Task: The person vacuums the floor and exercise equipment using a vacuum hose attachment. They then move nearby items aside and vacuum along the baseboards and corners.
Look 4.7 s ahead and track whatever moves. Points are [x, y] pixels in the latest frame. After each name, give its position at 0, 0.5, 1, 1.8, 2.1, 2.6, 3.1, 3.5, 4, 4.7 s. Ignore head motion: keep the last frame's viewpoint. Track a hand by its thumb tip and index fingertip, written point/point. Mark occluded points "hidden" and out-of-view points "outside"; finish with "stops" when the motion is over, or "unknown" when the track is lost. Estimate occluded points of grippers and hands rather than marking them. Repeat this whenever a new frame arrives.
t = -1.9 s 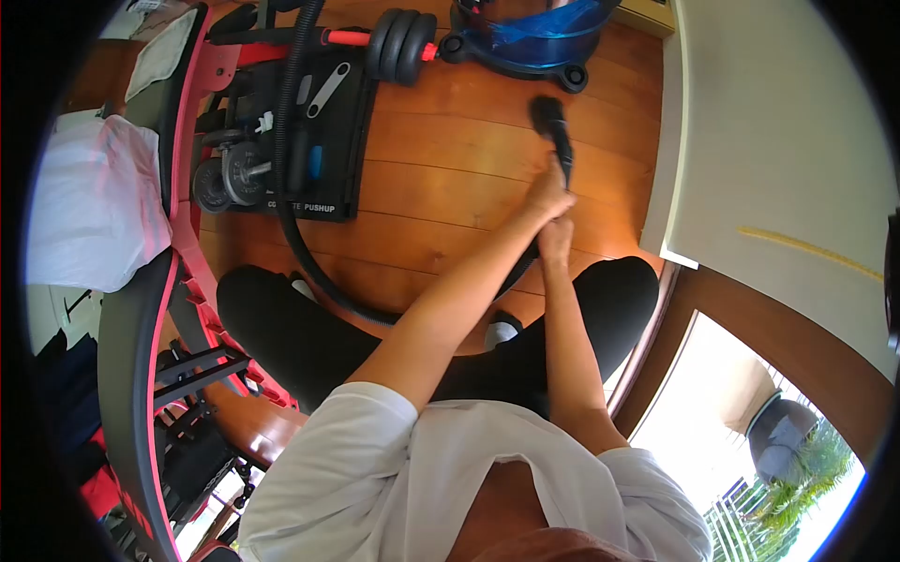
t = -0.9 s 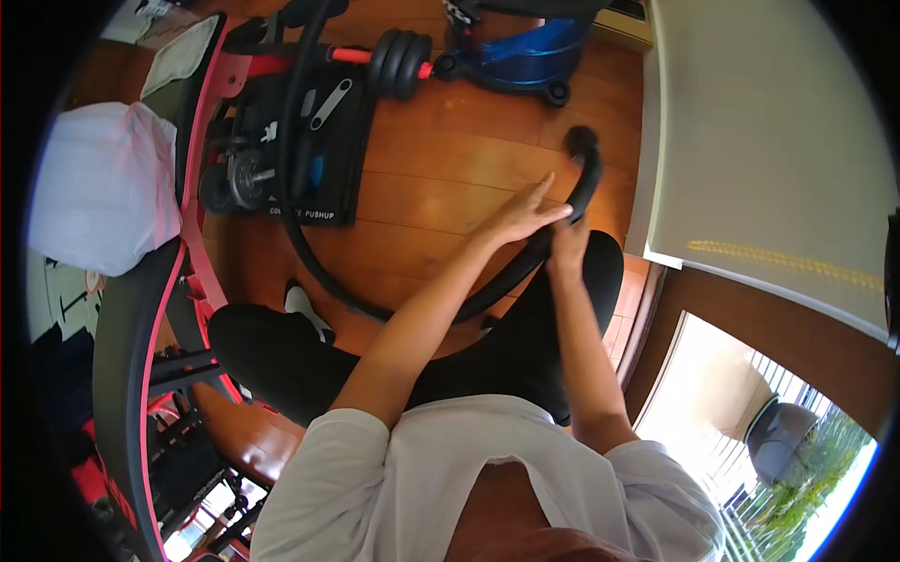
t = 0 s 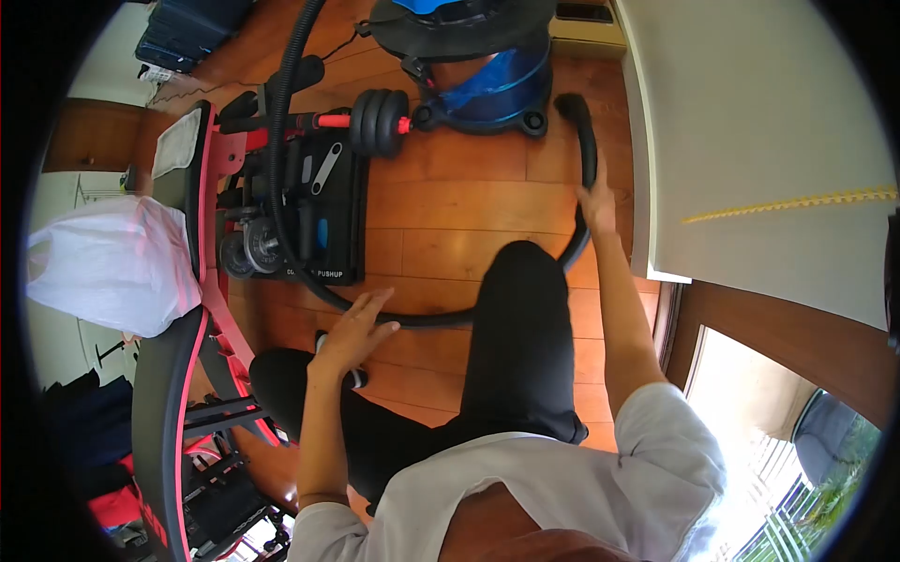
black vacuum hose with brush attachment: [588, 155] [604, 111] [633, 173] [634, 210] [632, 207] [632, 273] [617, 121] [579, 97] [600, 179] [504, 186]
left hand: [394, 325]/[388, 288] [379, 300]/[387, 243] [373, 279]/[385, 231] [372, 282]/[384, 237] [395, 275]/[410, 230] [392, 270]/[408, 228] [371, 275]/[383, 234] [366, 278]/[376, 233] [365, 295]/[373, 250] [361, 281]/[366, 239]
right hand: [582, 189]/[603, 152] [596, 128]/[619, 102] [619, 208]/[650, 186] [618, 250]/[650, 224] [617, 248]/[648, 222] [607, 315]/[642, 291] [599, 137]/[632, 118] [572, 123]/[594, 92] [597, 228]/[615, 183] [526, 224]/[517, 179]

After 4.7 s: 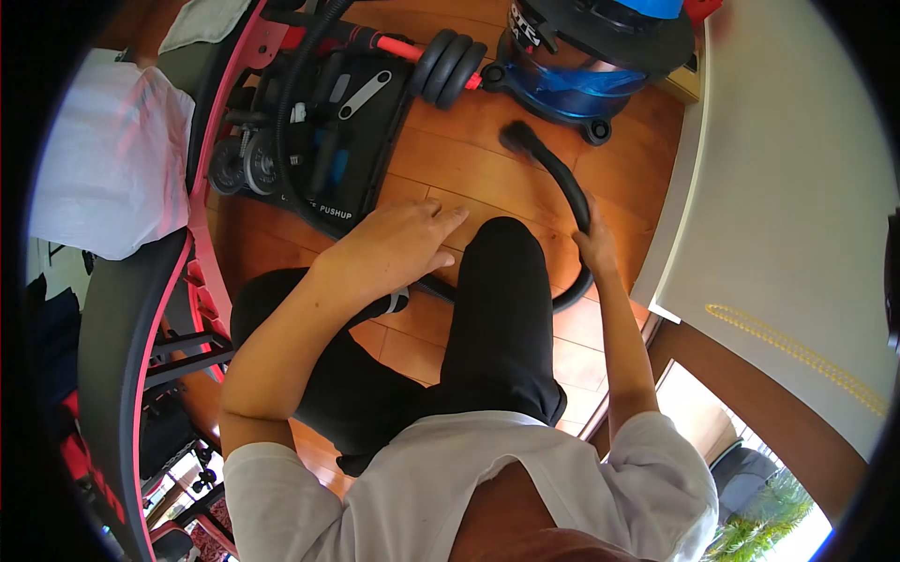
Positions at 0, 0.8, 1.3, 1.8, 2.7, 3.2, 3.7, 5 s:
black vacuum hose with brush attachment: [571, 190] [530, 169] [538, 225] [568, 238] [513, 171] hidden hidden hidden
left hand: [442, 258]/[457, 211] [431, 263]/[442, 217] [312, 279]/[301, 228] [362, 301]/[356, 256] [418, 323]/[390, 257] unknown
right hand: [579, 233]/[587, 188] [544, 212]/[544, 166] [560, 275]/[558, 230] [579, 292]/[588, 255] [499, 210]/[527, 181] unknown

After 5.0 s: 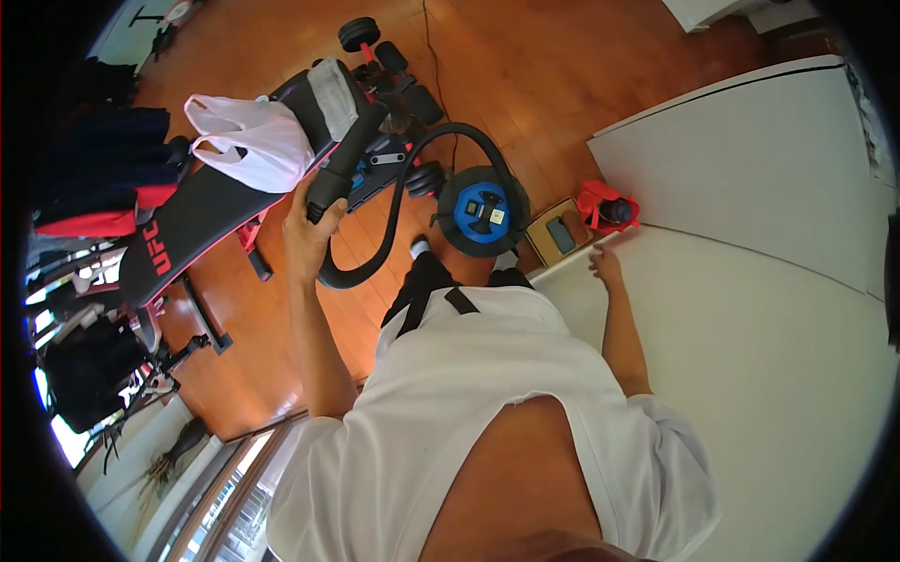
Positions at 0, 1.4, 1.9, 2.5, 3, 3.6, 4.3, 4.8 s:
black vacuum hose with brush attachment: [347, 155] [363, 61] [425, 17] outside outside outside outside outside
left hand: [343, 202]/[323, 176] [386, 75]/[354, 82] [453, 28]/[411, 33] outside outside outside outside outside
right hand: [588, 256]/[592, 246] [577, 46]/[574, 44] [610, 89]/[606, 89] outside outside outside outside outside

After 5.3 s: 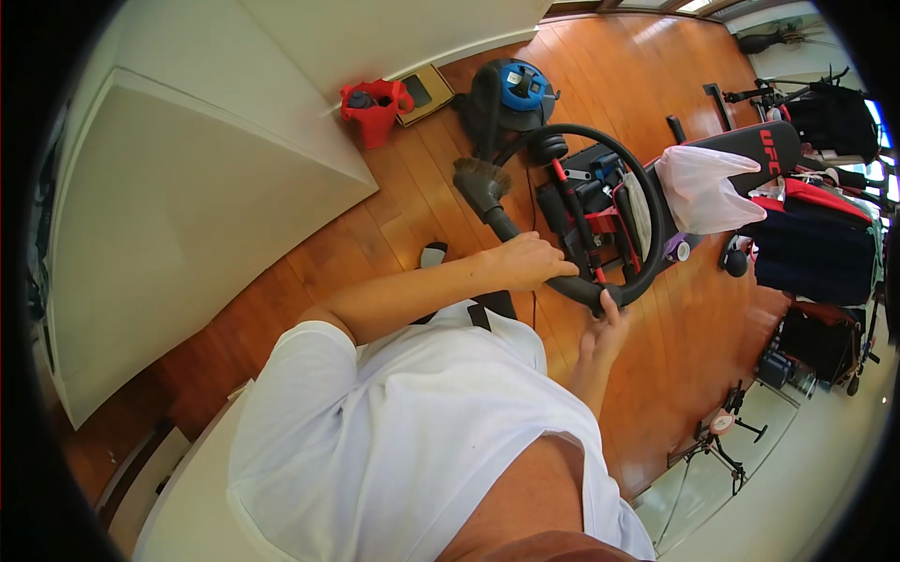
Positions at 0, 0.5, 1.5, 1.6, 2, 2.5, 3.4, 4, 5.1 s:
black vacuum hose with brush attachment: [562, 282] [580, 246] [613, 161] [613, 170] [664, 215] [595, 301] [538, 413] [536, 415] [528, 135]
blue and black vacuum canister: [509, 101] [509, 101] [518, 91] [518, 92] [517, 94] [499, 122] [523, 295] [551, 309] [538, 199]
left hand: [543, 278]/[570, 276] [573, 241]/[596, 238] [534, 88]/[519, 82] [533, 87]/[517, 79] [529, 86]/[517, 80] [508, 111]/[498, 110] [527, 306]/[530, 301] [558, 327]/[563, 325] [420, 126]/[409, 128]
right hand: [608, 293]/[621, 285] [575, 261]/[597, 232] [601, 170]/[612, 179] [600, 177]/[613, 187] [640, 219]/[653, 229] [575, 311]/[585, 317] [512, 418]/[519, 424] [503, 416]/[510, 424] [524, 146]/[535, 141]

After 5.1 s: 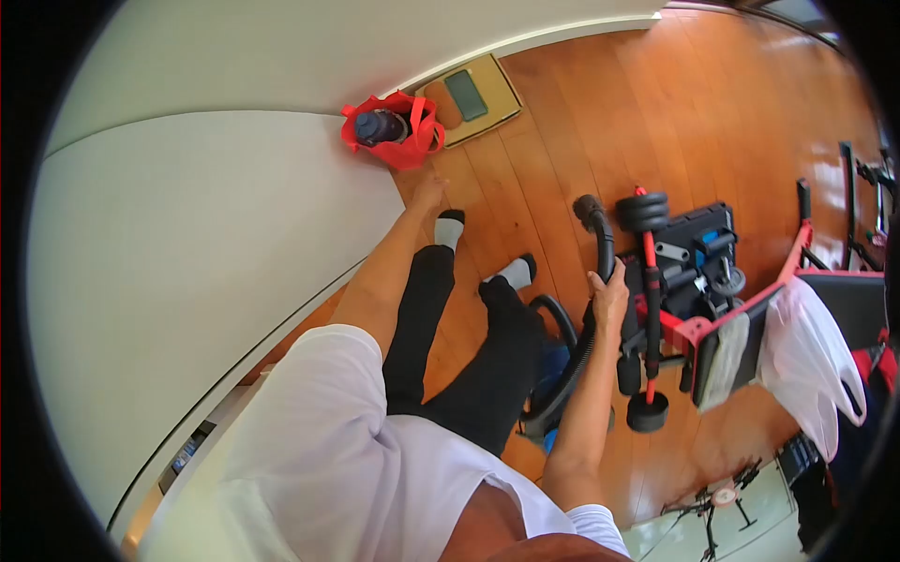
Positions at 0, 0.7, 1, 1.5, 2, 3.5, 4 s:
black vacuum hose with brush attachment: [605, 250] [604, 208] [611, 215] [610, 215] [612, 196] [508, 91] [531, 83]
flat cardboard box with phone and glasses case: [467, 100] [473, 101] [505, 93] [569, 70] [577, 69] stops
left hand: [450, 178]/[438, 171] [446, 137]/[434, 121] [474, 127]/[465, 107] [550, 96]/[529, 71] [520, 114]/[529, 95] [367, 126]/[346, 126] [362, 127]/[355, 133]
right hand: [592, 274]/[613, 260] [602, 230]/[610, 217] [608, 235]/[617, 223] [606, 236]/[615, 223] [610, 220]/[619, 206] [505, 103]/[513, 93] [526, 98]/[539, 83]

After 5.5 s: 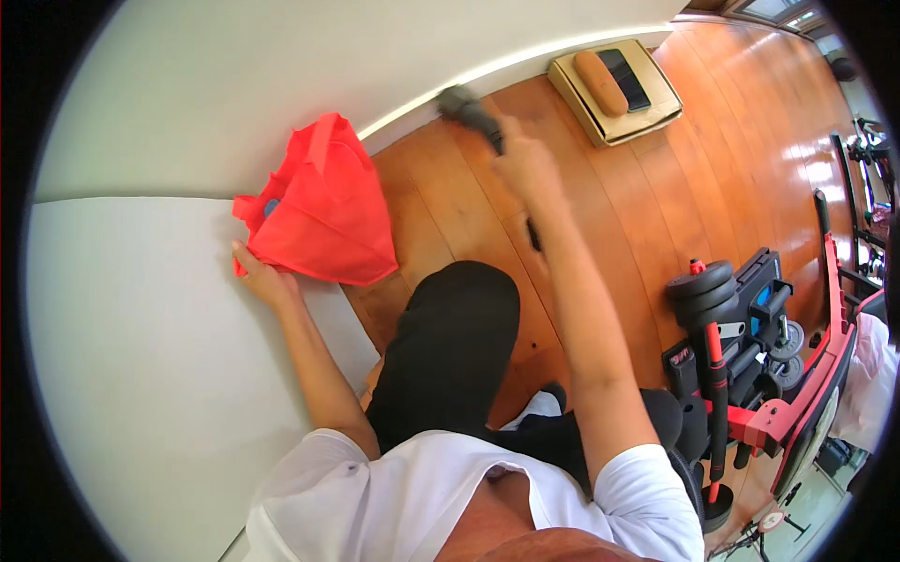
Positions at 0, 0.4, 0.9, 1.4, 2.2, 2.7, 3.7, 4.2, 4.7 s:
black vacuum hose with brush attachment: [492, 135] [576, 209] [533, 212] [554, 277] [560, 272] [558, 270] [476, 168] [448, 178] [472, 131]
red tote bag holding a bottle: [321, 211] [335, 202] [426, 105] [561, 73] [533, 89] [534, 89] [527, 81] stops
left hand: [233, 243]/[251, 243] [236, 199]/[258, 197] [316, 55]/[341, 53] outside [465, 77]/[467, 82] [541, 108]/[501, 88] [355, 262]/[339, 230] [294, 446]/[266, 400] [341, 415]/[329, 372]
right hand: [495, 157]/[503, 123] [579, 236]/[588, 207] [535, 237]/[545, 210] [555, 314]/[568, 275] [561, 307]/[572, 268] [557, 307]/[570, 265] [482, 188]/[487, 159] [464, 199]/[465, 170] [478, 160]/[485, 122]

